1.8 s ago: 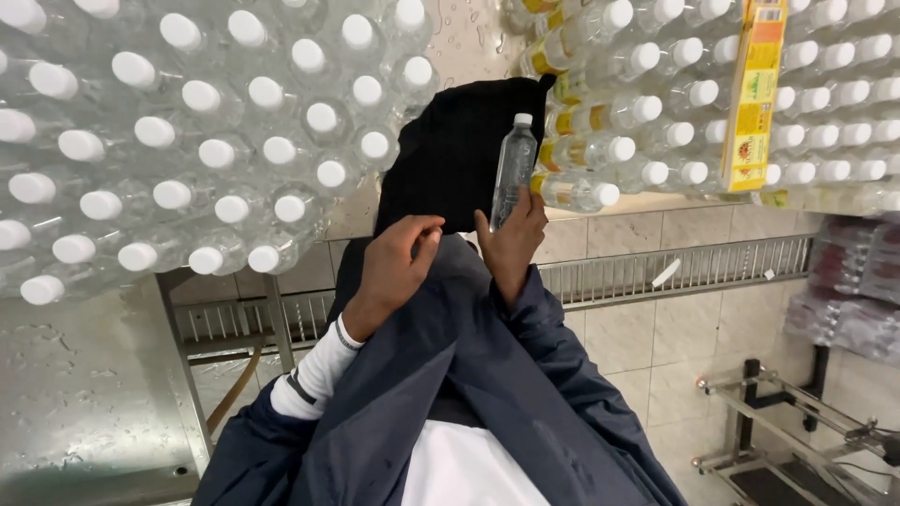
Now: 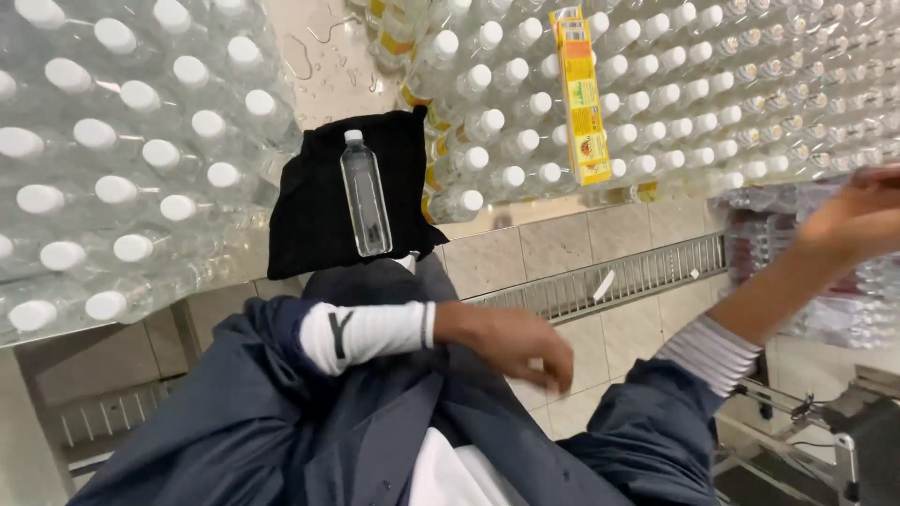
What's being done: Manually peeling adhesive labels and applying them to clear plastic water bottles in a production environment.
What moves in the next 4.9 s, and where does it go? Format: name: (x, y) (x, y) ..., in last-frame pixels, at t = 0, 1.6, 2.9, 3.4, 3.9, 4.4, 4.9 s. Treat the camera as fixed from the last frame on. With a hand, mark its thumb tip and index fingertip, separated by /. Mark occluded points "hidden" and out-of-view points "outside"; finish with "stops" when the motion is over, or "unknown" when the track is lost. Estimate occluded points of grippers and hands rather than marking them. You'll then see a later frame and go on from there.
yellow adhesive label: (584, 101) (579, 95) (271, 208) (279, 215) (334, 217) (317, 214) (315, 191)
left hand: (554, 393)/(562, 395) (372, 231)/(387, 226) (297, 218)/(323, 206) (309, 221)/(329, 214) (343, 234)/(357, 239) (358, 236)/(347, 223) (358, 243)/(347, 231)
right hand: outside/(898, 183) (600, 114)/(615, 109) unknown

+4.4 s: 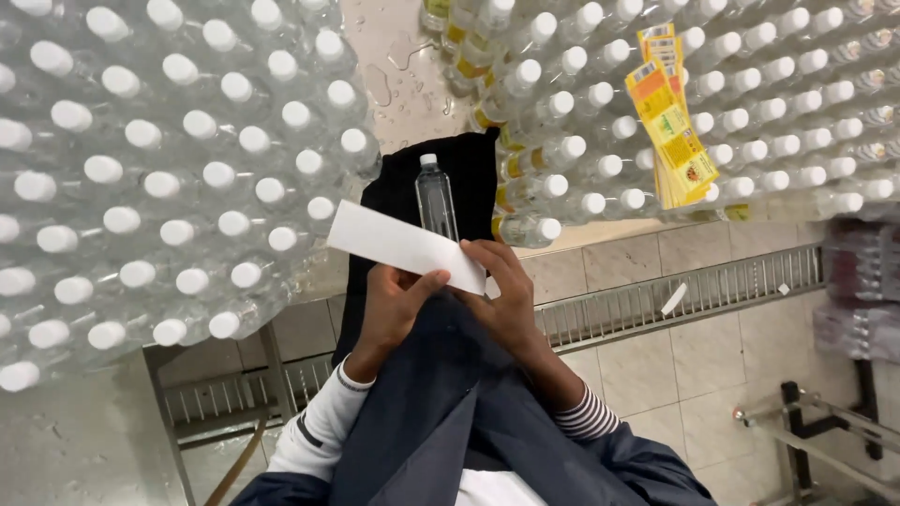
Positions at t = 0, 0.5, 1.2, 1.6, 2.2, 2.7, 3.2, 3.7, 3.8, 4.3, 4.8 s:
yellow adhesive label: (408, 247) (406, 225) (385, 266) (399, 293) (374, 323) (470, 240) (482, 224) (482, 221) (490, 222) (486, 223) (480, 220)
white backing paper strip: hidden hidden hidden (456, 265) (387, 220) (413, 228) (690, 231) (779, 140) (781, 145) (772, 139) (818, 145)
left hand: (443, 267)/(432, 253) (443, 273)/(432, 261) (428, 287)/(431, 271) (377, 313)/(375, 316) (338, 368)/(341, 365) (441, 270)/(440, 269) (436, 261)/(435, 252) (451, 265)/(437, 251) (456, 271)/(443, 259) (458, 279)/(444, 262) (448, 276)/(436, 258)
right hand: (444, 285)/(464, 243) (445, 279)/(456, 243) (448, 279)/(440, 272) (498, 240)/(489, 245) (452, 235)/(456, 222) (458, 275)/(454, 272) (702, 238)/(722, 245) (788, 179)/(791, 183) (787, 180)/(788, 185) (777, 176)/(777, 181) (822, 199)/(824, 201)

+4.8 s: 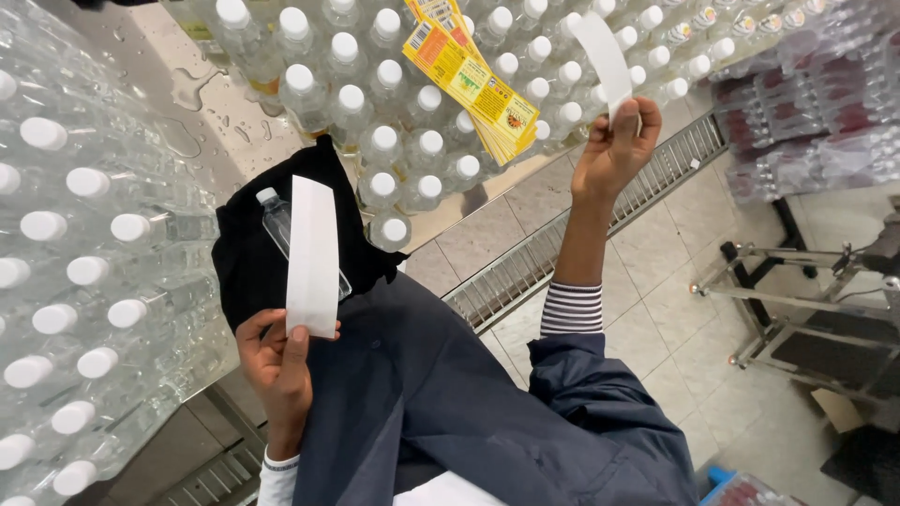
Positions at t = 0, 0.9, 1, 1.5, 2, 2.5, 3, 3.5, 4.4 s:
yellow adhesive label: (314, 257) (273, 273) (269, 273) (337, 287) (321, 283) (316, 275) (303, 265) (233, 246) (260, 291)
white backing paper strip: (606, 60) (579, 63) (547, 52) (551, 61) stops
left hand: (300, 329)/(281, 315) (293, 339)/(253, 308) (289, 337)/(236, 306) (328, 329)/(308, 306) (310, 344)/(289, 311) (303, 311)/(294, 311) (251, 305)/(243, 309) (177, 293)/(164, 304) (208, 331)/(201, 341)
right hand: (634, 109)/(640, 108) (581, 107)/(590, 88) (562, 98)/(569, 76) (331, 336)/(331, 315) (302, 344)/(301, 324) (347, 266)/(351, 258) (366, 238)/(365, 234) (366, 237)/(365, 232) (384, 242)/(377, 249)

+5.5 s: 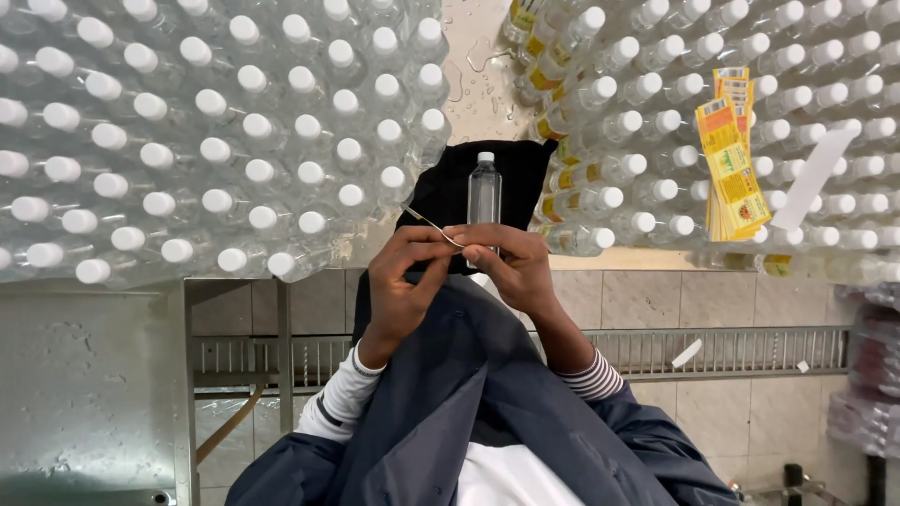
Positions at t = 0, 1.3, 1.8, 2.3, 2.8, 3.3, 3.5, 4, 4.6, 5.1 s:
yellow adhesive label: (436, 229) (515, 226) (510, 239) (489, 261) (475, 240) (491, 250) (484, 242) stops
narrow white backing paper strip: hidden hidden (790, 160) (808, 149) stops
left hand: (449, 249)/(454, 245) (513, 254)/(515, 255) (458, 239)/(461, 234) (443, 286)/(450, 276) (400, 306)/(416, 270) (460, 253)/(457, 246) (461, 243)/(455, 240) (457, 246)/(452, 247) stops
right hand: (467, 245)/(456, 233) (527, 250)/(523, 247) (889, 141)/(874, 146) (580, 249)/(545, 238) (531, 211)/(528, 207) (531, 254)/(540, 249) (519, 253)/(528, 251) (515, 252)/(522, 252) stops

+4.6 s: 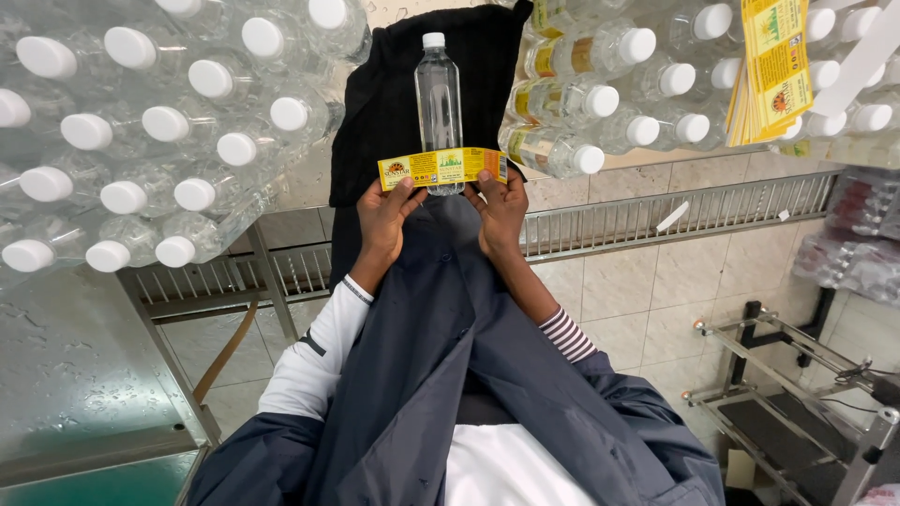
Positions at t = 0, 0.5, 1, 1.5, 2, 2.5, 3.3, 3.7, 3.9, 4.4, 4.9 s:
clear plastic bottle with white cap: (440, 117) (440, 117) (440, 117) (440, 117) (440, 117) (436, 129) (452, 202) (415, 207) (384, 174) (437, 238) (405, 246)
yellow adhesive label: (443, 167) (443, 169) (443, 166) (423, 166) (428, 164) (415, 180) (432, 261) (428, 276) (459, 190) (463, 231) (467, 274)
left hand: (411, 176)/(407, 175) (412, 177)/(409, 176) (412, 176)/(409, 177) (412, 173)/(408, 174) (409, 172)/(408, 172) (389, 196)/(379, 190) (379, 185)/(466, 157) (443, 176)/(404, 120) (346, 119)/(319, 116) (474, 290)/(456, 251) (366, 301)/(372, 231)
right hand: (483, 171)/(492, 167) (484, 171)/(492, 168) (485, 170)/(493, 167) (455, 148)/(441, 157) (453, 131)/(461, 118) (409, 115)/(467, 65) (432, 217)/(486, 145) (410, 226)/(446, 153) (421, 260)/(450, 222) (413, 238)/(454, 180) (416, 261)/(448, 205)

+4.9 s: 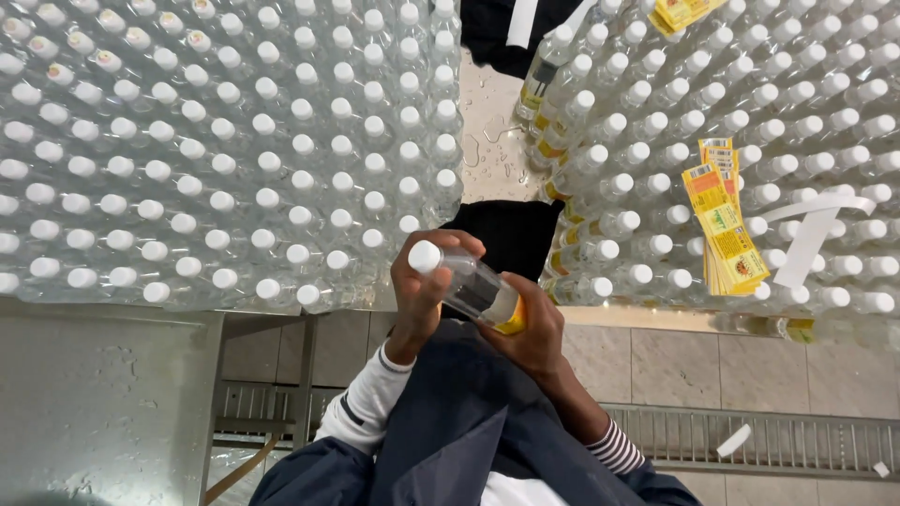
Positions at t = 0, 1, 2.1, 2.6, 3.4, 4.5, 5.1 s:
clear plastic bottle with white cap: (468, 287) (520, 294) (492, 316) (485, 317) (495, 311) (483, 261) (493, 249)
yellow adhesive label: (508, 312) (559, 324) hidden hidden hidden (486, 289) (491, 281)
left hand: (448, 277)/(456, 251) (514, 277)/(510, 258) (512, 328)/(491, 256) (489, 343)/(493, 285) (496, 337)/(499, 283) (502, 277)/(475, 234) (515, 240)/(475, 230)
right hand: (469, 322)/(499, 277) (521, 339)/(547, 288) (480, 339)/(490, 313) (469, 338)/(488, 315) (489, 334)/(508, 295) (503, 327)/(507, 310) (542, 331)/(539, 308)

